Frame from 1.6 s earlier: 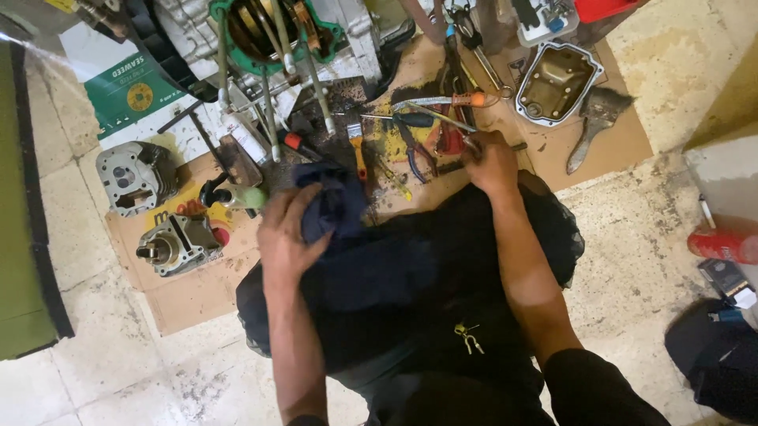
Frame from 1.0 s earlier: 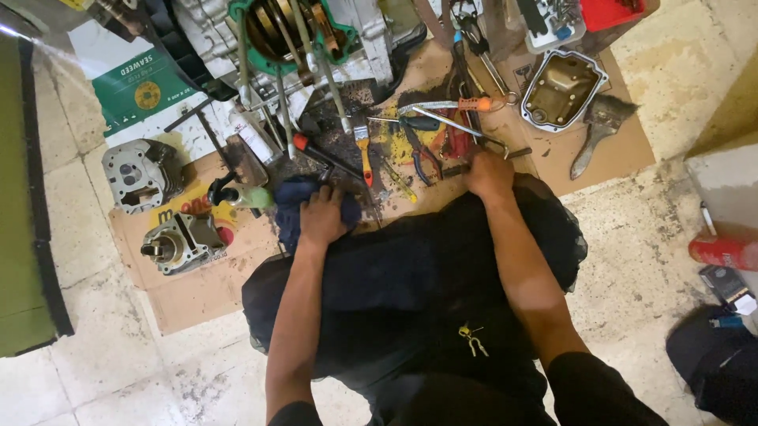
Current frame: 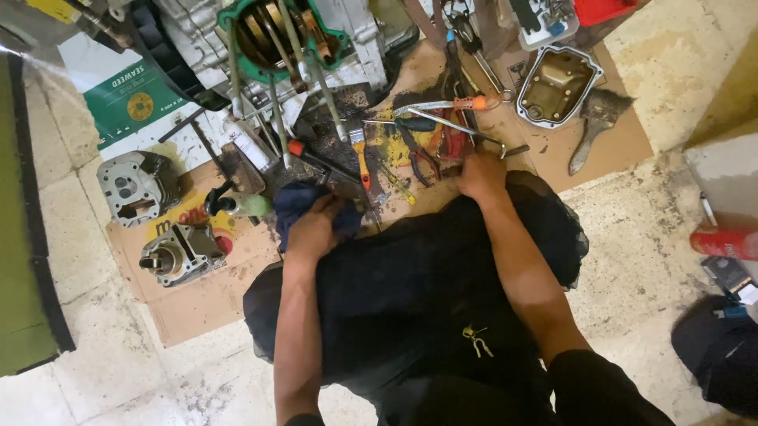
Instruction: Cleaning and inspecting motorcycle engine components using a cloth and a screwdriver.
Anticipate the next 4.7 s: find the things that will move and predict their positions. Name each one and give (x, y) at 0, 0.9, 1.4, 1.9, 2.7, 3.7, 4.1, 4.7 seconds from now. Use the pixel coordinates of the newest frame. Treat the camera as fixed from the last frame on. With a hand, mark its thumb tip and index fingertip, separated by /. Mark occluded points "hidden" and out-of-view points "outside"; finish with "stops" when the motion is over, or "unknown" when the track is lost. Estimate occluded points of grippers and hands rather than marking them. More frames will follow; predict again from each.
dark blue cloth: (308, 208) (376, 164) (362, 144) (360, 136) (363, 143) (367, 166) (355, 177) (348, 186)
left hand: (345, 238)/(338, 199) (280, 147)/(271, 150) (268, 58)/(291, 61) (274, 58)/(291, 65) (267, 57)/(291, 60) (258, 55)/(288, 59) (265, 62)/(288, 32) (238, 57)/(262, 33)
right hand: (455, 168)/(467, 169) (412, 70)/(416, 61) (392, 65)/(401, 77) (398, 69)/(399, 86) (405, 64)/(401, 61) (393, 67)/(385, 62) (392, 71)/(390, 84) (425, 70)/(419, 67)

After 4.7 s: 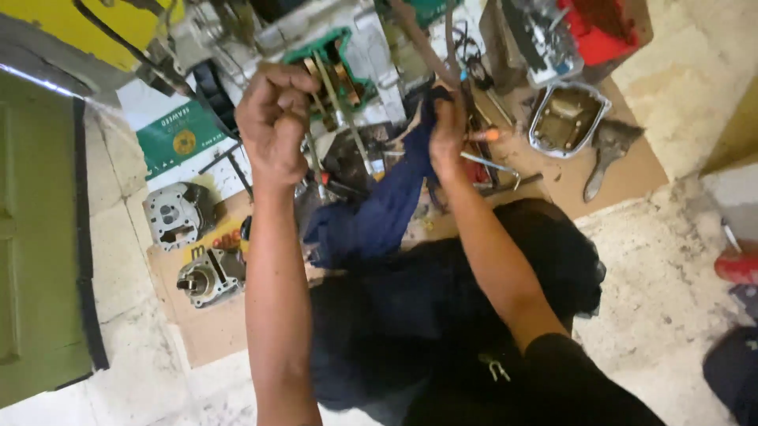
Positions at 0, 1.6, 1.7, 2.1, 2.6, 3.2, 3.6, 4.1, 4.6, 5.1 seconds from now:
metal air blow gun with hose: hidden hidden hidden (457, 99) (396, 123) (391, 107) (391, 110) (382, 118) (405, 103) (416, 111)
left hand: (294, 106)/(313, 87) (274, 106)/(297, 98) (271, 109)/(297, 96) (276, 121)/(301, 106) (290, 108)/(301, 103) (283, 112)/(302, 103) (243, 153)/(233, 146) (355, 144)/(339, 134) (350, 150)/(336, 131) (344, 111)/(313, 106)

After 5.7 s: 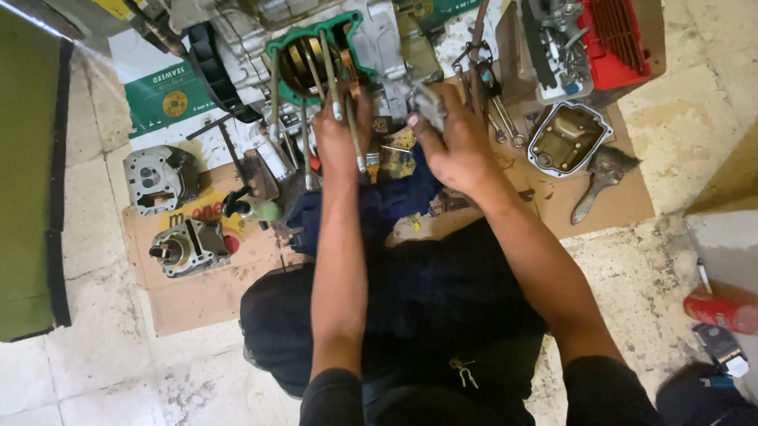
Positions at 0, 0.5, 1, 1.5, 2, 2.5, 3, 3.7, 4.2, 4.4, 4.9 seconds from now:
metal air blow gun with hose: (424, 102) (402, 111) (367, 155) (316, 155) (309, 154) (315, 147) (342, 145) (321, 134) (356, 151) (354, 148) (349, 156)
left hand: (362, 98)/(358, 92) (361, 198)/(358, 169) (312, 186)/(281, 166) (266, 156)/(256, 131) (286, 129)/(237, 81) (269, 124)/(222, 77) (290, 103)/(235, 70) (288, 104)/(235, 68) (292, 99)/(236, 66) (291, 105)/(242, 69) (311, 154)/(255, 73)
right hand: (414, 133)/(417, 111) (389, 145)/(394, 116) (353, 170)/(364, 149) (306, 160)/(314, 143) (303, 162)/(308, 143) (305, 161)/(314, 139) (324, 153)/(355, 120) (309, 143)/(321, 122) (341, 167)/(364, 138) (346, 173)/(354, 155) (342, 173)/(347, 162)

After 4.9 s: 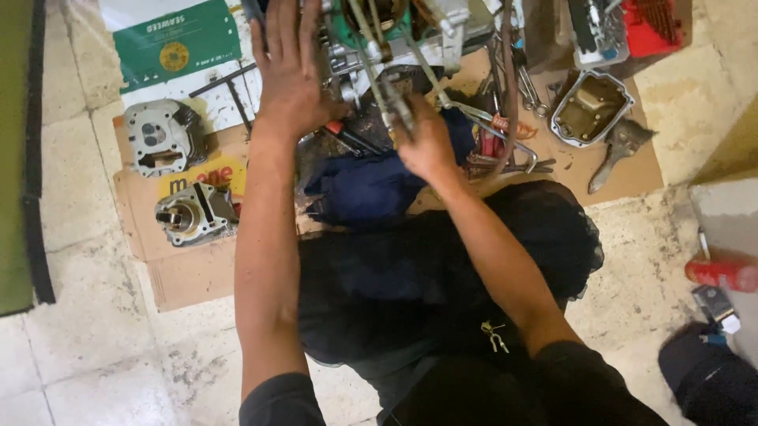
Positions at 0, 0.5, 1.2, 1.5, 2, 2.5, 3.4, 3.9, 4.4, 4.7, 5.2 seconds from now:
dark blue cloth: (373, 187) (373, 187) (373, 187) (373, 187) (373, 187) (380, 187) (371, 168) (375, 175) (370, 172) (358, 146) (361, 141)
metal air blow gun with hose: (398, 106) (384, 119) (356, 108) (359, 103) (359, 109) (370, 100) (429, 134) (416, 139) (418, 132) (415, 132) (408, 132)
left hand: (357, 103)/outside (340, 87)/(317, 0) (309, 61)/outside (315, 43)/outside (319, 45)/outside (352, 171)/(324, 154) (349, 179)/(320, 140) (332, 171)/(336, 171) (356, 171)/(364, 179) (330, 121)/(331, 128) (330, 89)/(330, 101)
right hand: (390, 125)/(394, 114) (386, 138)/(385, 122) (369, 133)/(369, 102) (370, 124)/(368, 91) (363, 129)/(362, 98) (367, 120)/(368, 97) (414, 152)/(418, 132) (409, 154)/(428, 137) (414, 151)/(414, 128) (410, 149)/(410, 129) (404, 151)/(404, 128)

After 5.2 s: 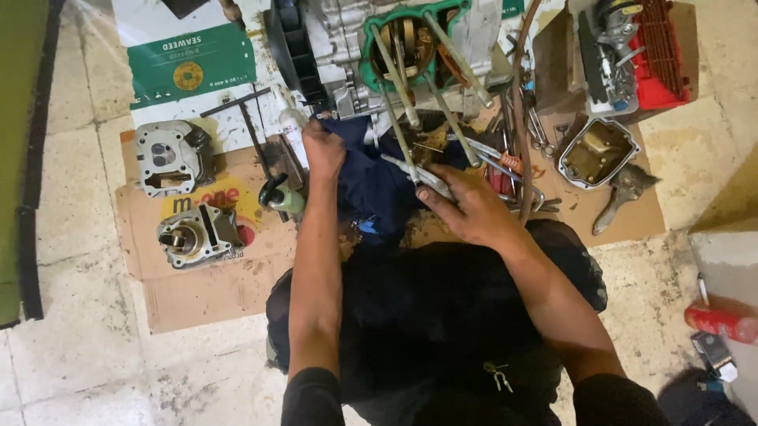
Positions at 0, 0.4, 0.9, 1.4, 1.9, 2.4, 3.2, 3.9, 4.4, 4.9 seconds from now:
dark blue cloth: (372, 175) (373, 178) (378, 182) (386, 182) (388, 180) (389, 182) (385, 177) (386, 177) (379, 185) (373, 177)
metal air blow gun with hose: (426, 179) (438, 184) (435, 187) (461, 182) (470, 188) (465, 192) (458, 187) (473, 199) (474, 194) (466, 197)
left hand: (342, 119)/(342, 131) (329, 127)/(334, 138) (366, 155)/(358, 154) (355, 135)/(358, 136) (357, 140)/(358, 147) (364, 139)/(355, 141) (358, 123)/(340, 121) (343, 128)/(355, 130) (341, 154)/(347, 154) (318, 116)/(330, 117)
right hand: (422, 198)/(423, 174) (433, 199)/(432, 174) (434, 205)/(431, 180) (454, 208)/(453, 184) (462, 205)/(460, 183) (457, 205)/(459, 184) (449, 204)/(450, 184) (462, 211)/(461, 194) (460, 210)/(462, 196) (452, 208)/(453, 192)

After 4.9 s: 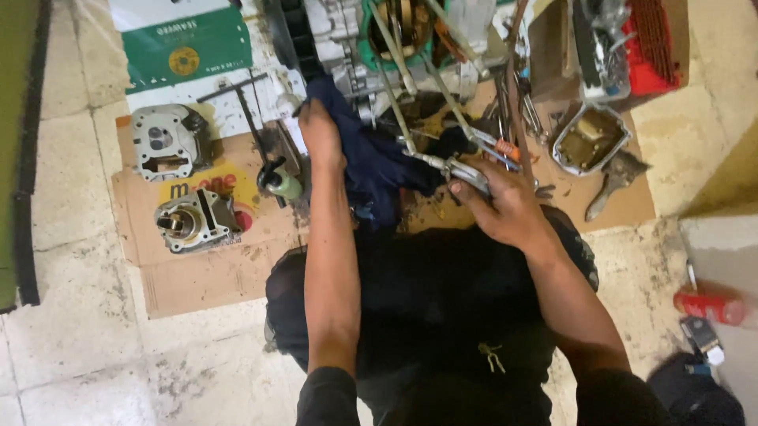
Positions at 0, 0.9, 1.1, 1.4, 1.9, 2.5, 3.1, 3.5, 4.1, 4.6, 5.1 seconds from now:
dark blue cloth: (372, 160) (372, 156) (372, 166) (387, 169) (385, 170) (393, 170) (389, 165) (391, 177) (416, 193) (383, 203) (389, 199)
metal air blow gun with hose: (464, 174) (440, 152) (444, 126) (450, 108) (458, 125) hidden hidden hidden hidden hidden hidden
left hand: (318, 100)/(330, 102) (314, 102)/(322, 103) (330, 127)/(334, 117) (355, 141)/(358, 129) (376, 137)/(380, 132) (396, 168)/(393, 158) (402, 166)/(409, 167) (401, 173)/(407, 171) (443, 198)/(446, 187) (381, 172)/(384, 156) (423, 193)/(424, 186)
right hand: (451, 185)/(452, 170) (436, 169)/(443, 153) (432, 145)/(445, 134) (443, 125)/(457, 111) (451, 138)/(460, 123) outside outside outside (465, 281)/(468, 229) (499, 170)/(499, 170) (476, 195)/(478, 187)

